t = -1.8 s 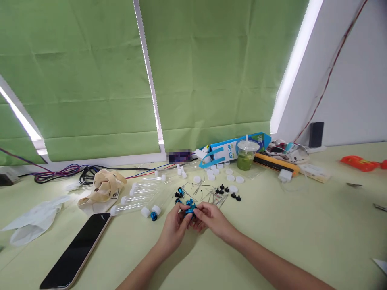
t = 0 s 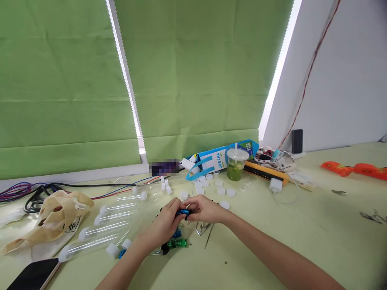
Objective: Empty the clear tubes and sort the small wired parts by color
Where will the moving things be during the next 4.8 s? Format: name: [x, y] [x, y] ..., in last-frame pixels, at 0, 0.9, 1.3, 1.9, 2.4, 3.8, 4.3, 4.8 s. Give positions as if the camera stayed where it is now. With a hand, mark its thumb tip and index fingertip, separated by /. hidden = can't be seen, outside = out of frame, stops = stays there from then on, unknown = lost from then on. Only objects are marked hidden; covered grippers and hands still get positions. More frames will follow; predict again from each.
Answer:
blue wired part with black cap: [184, 212] [182, 213] [183, 213] [185, 214] [184, 214] [183, 218] [181, 222] [181, 221]
left hand: [183, 213]/[185, 214] [181, 214]/[183, 213] [183, 216]/[185, 216] [183, 216]/[185, 214] [184, 215]/[185, 215] [183, 204]/[181, 220] [183, 202]/[181, 222] [183, 203]/[181, 224]
right hand: [187, 222]/[181, 212] [189, 215]/[183, 200] [189, 223]/[182, 202] [192, 225]/[180, 201] [189, 226]/[181, 207] [185, 227]/[186, 222] [185, 229]/[185, 227] [185, 229]/[185, 229]

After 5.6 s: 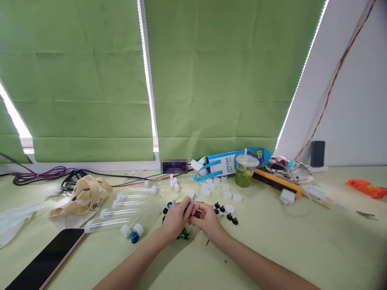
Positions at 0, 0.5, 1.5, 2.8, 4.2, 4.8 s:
left hand: [193, 203]/[192, 211] [193, 203]/[191, 212] [190, 198]/[187, 211] [189, 198]/[186, 211] [193, 215]/[187, 214] [179, 201]/[179, 204]
right hand: [190, 219]/[194, 216] [191, 218]/[193, 217] [192, 219]/[189, 222] [189, 216]/[190, 215] [210, 201]/[206, 202] [209, 201]/[206, 202]

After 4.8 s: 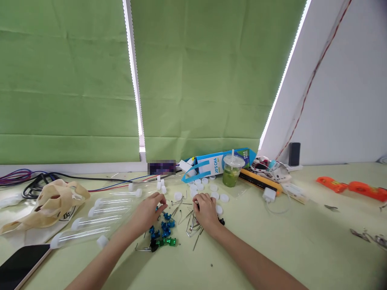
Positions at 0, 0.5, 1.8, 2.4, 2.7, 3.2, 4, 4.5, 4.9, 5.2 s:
blue wired part with black cap: [155, 212] [155, 214] [177, 207] [177, 211] [176, 213] [176, 210] [175, 216] [174, 217] [176, 217] [174, 226]
left hand: [165, 205]/[165, 208] [147, 219]/[161, 211] [179, 213]/[180, 205] [181, 218]/[182, 210] [183, 219]/[182, 211] [179, 210]/[177, 213] [174, 206]/[173, 217] [177, 210]/[178, 217] [175, 210]/[175, 218] [175, 211]/[171, 225]
right hand: [197, 203]/[194, 203] [194, 204]/[190, 206] [183, 218]/[179, 209] [183, 222]/[180, 215] [183, 224]/[178, 217] [177, 219]/[179, 209] [174, 221]/[175, 216] [176, 220]/[181, 218] [175, 226]/[180, 220] [172, 237]/[179, 227]

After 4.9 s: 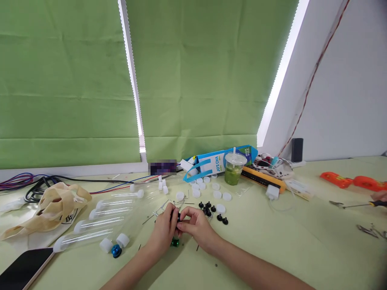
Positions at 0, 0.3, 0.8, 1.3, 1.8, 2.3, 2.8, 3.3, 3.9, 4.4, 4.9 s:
blue wired part with black cap: [178, 217] [177, 226] [176, 226] [177, 223] [178, 216] [177, 223] [174, 222] [177, 222] [177, 217] [178, 215] [179, 218]
left hand: [178, 210]/[177, 219] [177, 211]/[174, 226] [176, 210]/[175, 224] [178, 212]/[177, 222] [180, 214]/[181, 222] [178, 210]/[176, 227] [176, 208]/[173, 224] [178, 209]/[176, 222] [178, 211]/[177, 221] [181, 214]/[179, 220] [178, 212]/[175, 223]
right hand: [178, 227]/[183, 220] [175, 238]/[182, 228] [175, 234]/[179, 226] [176, 232]/[182, 224] [178, 231]/[186, 227] [180, 234]/[177, 233] [176, 231]/[176, 228] [175, 230]/[181, 224] [178, 231]/[184, 222] [180, 225]/[186, 220] [176, 228]/[185, 220]

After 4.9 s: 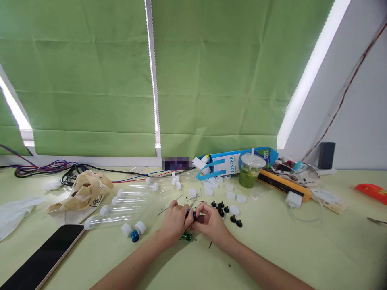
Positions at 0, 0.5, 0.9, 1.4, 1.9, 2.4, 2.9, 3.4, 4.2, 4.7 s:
right hand: [191, 224]/[199, 218] [196, 229]/[205, 223] [193, 237]/[201, 220] [192, 220]/[196, 215] [198, 204]/[197, 208] [194, 212]/[194, 206] [193, 215]/[196, 210] [194, 212]/[195, 207] [194, 213]/[196, 207] [193, 215]/[195, 206]

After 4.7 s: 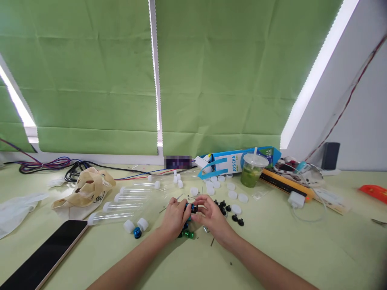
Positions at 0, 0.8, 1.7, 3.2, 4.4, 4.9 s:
right hand: [196, 213]/[197, 204] [195, 211]/[197, 204] [196, 206]/[197, 203] [195, 208]/[196, 206] [199, 217]/[192, 221] [197, 216]/[195, 218]

